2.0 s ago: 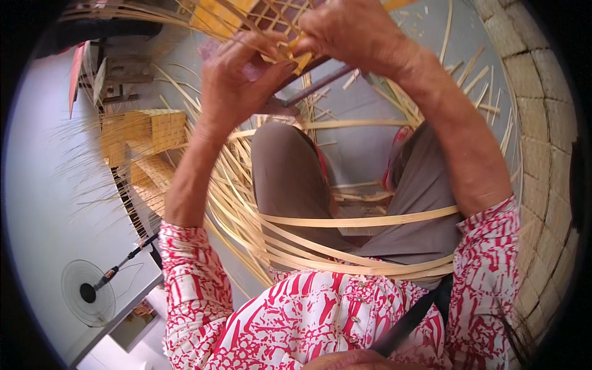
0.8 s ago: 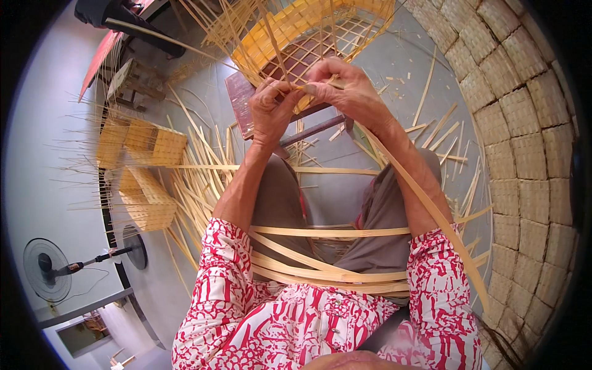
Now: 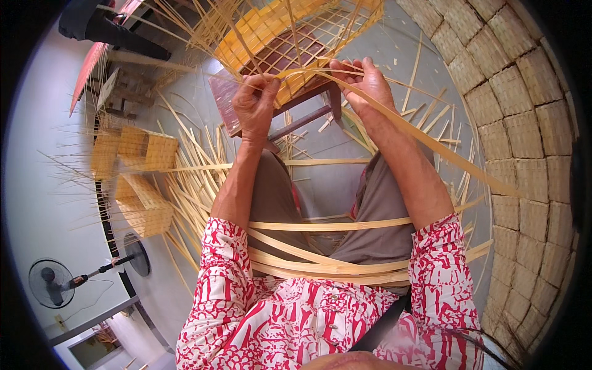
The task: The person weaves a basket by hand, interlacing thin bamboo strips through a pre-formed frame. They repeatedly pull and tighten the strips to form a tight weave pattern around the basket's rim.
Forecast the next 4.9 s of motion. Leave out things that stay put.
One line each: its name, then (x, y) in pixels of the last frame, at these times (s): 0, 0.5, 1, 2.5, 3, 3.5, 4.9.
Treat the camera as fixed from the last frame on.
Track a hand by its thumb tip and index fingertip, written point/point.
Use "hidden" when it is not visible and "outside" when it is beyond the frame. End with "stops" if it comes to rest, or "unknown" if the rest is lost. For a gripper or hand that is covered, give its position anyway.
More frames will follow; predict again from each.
unfinished yellow bamboo basket: (291, 39) (288, 45) (279, 59) (272, 48) (269, 54) (269, 50) (263, 44)
yellow bamboo weaving strip: (407, 128) (388, 30) (328, 62) (380, 135) (381, 39) (359, 39) (383, 32)
left hand: (278, 82)/(274, 81) (277, 82)/(272, 83) (231, 99)/(229, 99) (283, 84)/(281, 77) (283, 64)/(280, 64) (268, 88)/(266, 80) (308, 51)/(309, 47)
right hand: (369, 59)/(354, 62) (352, 47)/(336, 41) (350, 56)/(343, 64) (294, 75)/(294, 68) (315, 70)/(308, 66) (349, 80)/(343, 70) (351, 56)/(342, 54)

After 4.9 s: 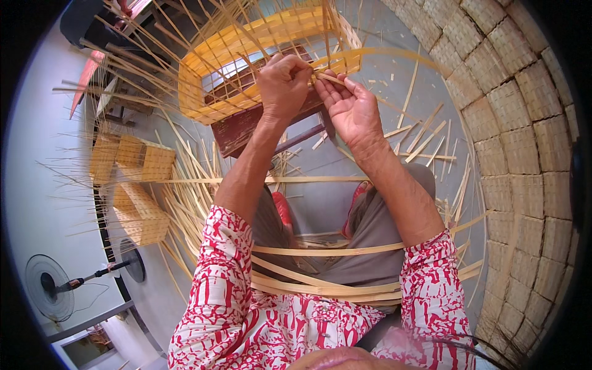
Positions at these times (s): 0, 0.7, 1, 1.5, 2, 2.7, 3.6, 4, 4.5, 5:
unfinished yellow bamboo basket: (264, 63) (241, 99) (229, 102) (222, 101) (219, 97) (223, 96) (228, 88) (241, 93) (245, 102) (236, 118)
yellow bamboo weaving strip: (379, 52) (363, 98) (352, 95) (364, 92) (368, 149) (365, 69) (376, 94) (377, 92) (369, 102) (349, 87)
left hand: (307, 70)/(307, 66) (262, 121)/(260, 102) (245, 134)/(235, 119) (285, 107)/(286, 103) (289, 107)/(287, 101) (283, 95)/(281, 94) (277, 110)/(273, 100) (278, 122)/(278, 114) (277, 139)/(277, 133) (273, 149)/(267, 141)
right hand: (347, 76)/(339, 74) (337, 88)/(331, 93) (341, 86)/(338, 86) (347, 95)/(344, 88) (286, 97)/(282, 85) (308, 92)/(313, 76) (296, 108)/(295, 106) (295, 112)/(291, 108) (288, 125)/(303, 116) (282, 126)/(301, 118)

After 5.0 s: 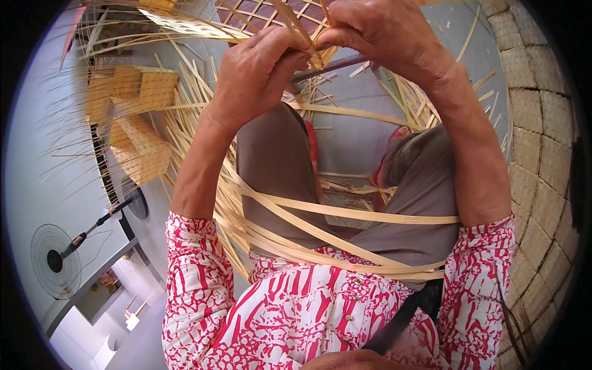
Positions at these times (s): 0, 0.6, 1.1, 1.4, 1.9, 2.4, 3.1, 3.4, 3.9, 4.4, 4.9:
unfinished yellow bamboo basket: (259, 14) outside outside outside outside outside outside outside (266, 6) (279, 4) outside
yellow bamboo weaving strip: (430, 3) outside (416, 115) (422, 135) (420, 89) outside outside outside (341, 17) (333, 20) (336, 20)
left hand: (310, 60)/(303, 47) (282, 40)/(275, 39) (287, 38)/(277, 34) (295, 35)/(284, 29) (287, 34)/(277, 27) (277, 29)/(273, 23) (283, 31)/(276, 28) (269, 45)/(261, 42) (224, 54)/(221, 35) (215, 18)/(202, 10) (225, 25)/(204, 18)
right hand: (327, 31)/(354, 26) outside (283, 45)/(270, 15) outside outside outside outside outside (360, 13)/(361, 14) (349, 22)/(343, 20) (352, 23)/(345, 22)

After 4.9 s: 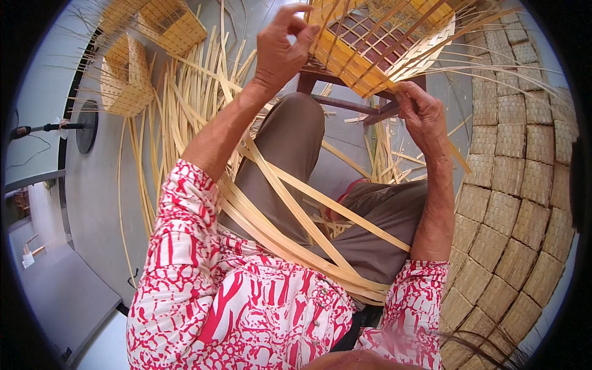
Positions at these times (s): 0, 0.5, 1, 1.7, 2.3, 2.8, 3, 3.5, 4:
unfinished yellow bamboo basket: (379, 39) (383, 45) (381, 47) (372, 48) (367, 58) (350, 70) (349, 67) (378, 39) (406, 21)
yellow bamboo weaving strip: (390, 85) (392, 89) (395, 91) (445, 151) (456, 145) (360, 108) (360, 103) (416, 75) (435, 120)
left hand: (318, 27)/(309, 8) (318, 37)/(318, 32) (321, 34)/(319, 30) (384, 74)/(403, 58) (384, 85)/(382, 77) (352, 109)/(354, 107) (350, 101)/(355, 96) (337, 70)/(336, 65) (349, 71)/(349, 64)
right hand: (400, 95)/(395, 90) (402, 99)/(396, 93) (401, 100)/(397, 94) (393, 93)/(388, 86) (399, 91)/(398, 88) (368, 103)/(384, 105) (376, 98)/(391, 104) (384, 90)/(380, 86) (411, 72)/(393, 60)

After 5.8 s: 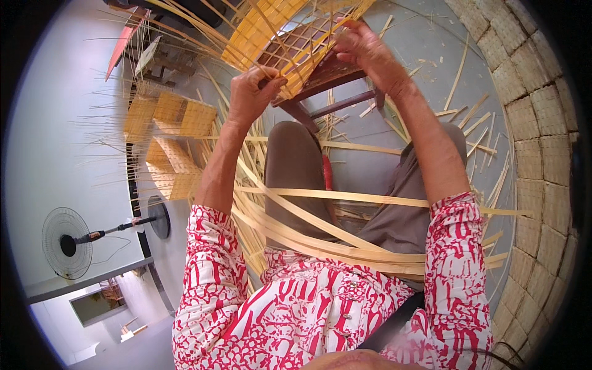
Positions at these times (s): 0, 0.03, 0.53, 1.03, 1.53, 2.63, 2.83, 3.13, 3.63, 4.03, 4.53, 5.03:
unfinished yellow bamboo basket: (291, 39) (288, 41) (281, 47) (291, 32) (291, 27) (295, 35) (294, 52) (295, 58) (285, 46) (276, 46) (279, 46) (235, 72)
yellow bamboo weaving strip: (319, 46) (316, 45) (325, 43) (340, 43) (338, 66) (322, 46) (326, 70) (324, 72) (324, 71) (317, 80) (321, 55) hidden
left hand: (283, 78)/(278, 75) (281, 78)/(276, 75) (263, 82)/(259, 79) (299, 67)/(302, 58) (297, 66)/(297, 59) (287, 59)/(284, 49) (279, 81)/(279, 67) (280, 93)/(278, 85) (307, 74)/(308, 68) (304, 76)/(304, 74) (302, 62)/(300, 59) (294, 59)/(296, 49)
right hand: (338, 38)/(335, 29) (346, 33)/(340, 26) (351, 26)/(349, 24) (328, 39)/(329, 42) (309, 59)/(306, 43) (316, 60)/(313, 65) (344, 68)/(338, 75) (348, 62)/(343, 67) (348, 65)/(342, 65) (310, 59)/(308, 47) (347, 52)/(340, 54) (441, 108)/(436, 93)

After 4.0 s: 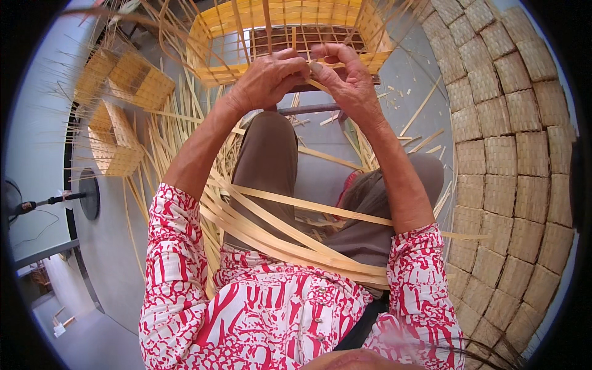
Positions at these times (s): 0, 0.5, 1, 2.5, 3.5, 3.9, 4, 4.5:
unfinished yellow bamboo basket: (289, 39) (289, 39) (224, 49) (277, 28) (283, 32) (279, 30) (283, 33) (296, 35)
yellow bamboo weaving strip: (314, 84) (325, 62) hidden hidden hidden hidden hidden hidden
left hand: (301, 77)/(302, 74) (304, 63)/(304, 60) (287, 57)/(292, 48) (260, 41)/(259, 35) (261, 44)/(258, 39) (262, 44)/(261, 38) (264, 46)/(263, 39) (286, 63)/(285, 52)
right hand: (320, 64)/(319, 52) (353, 69)/(344, 68) (419, 140)/(416, 127) (378, 296)/(372, 292) (382, 291)/(376, 287) (379, 294)/(372, 290) (379, 296)/(372, 292) (379, 287)/(369, 283)

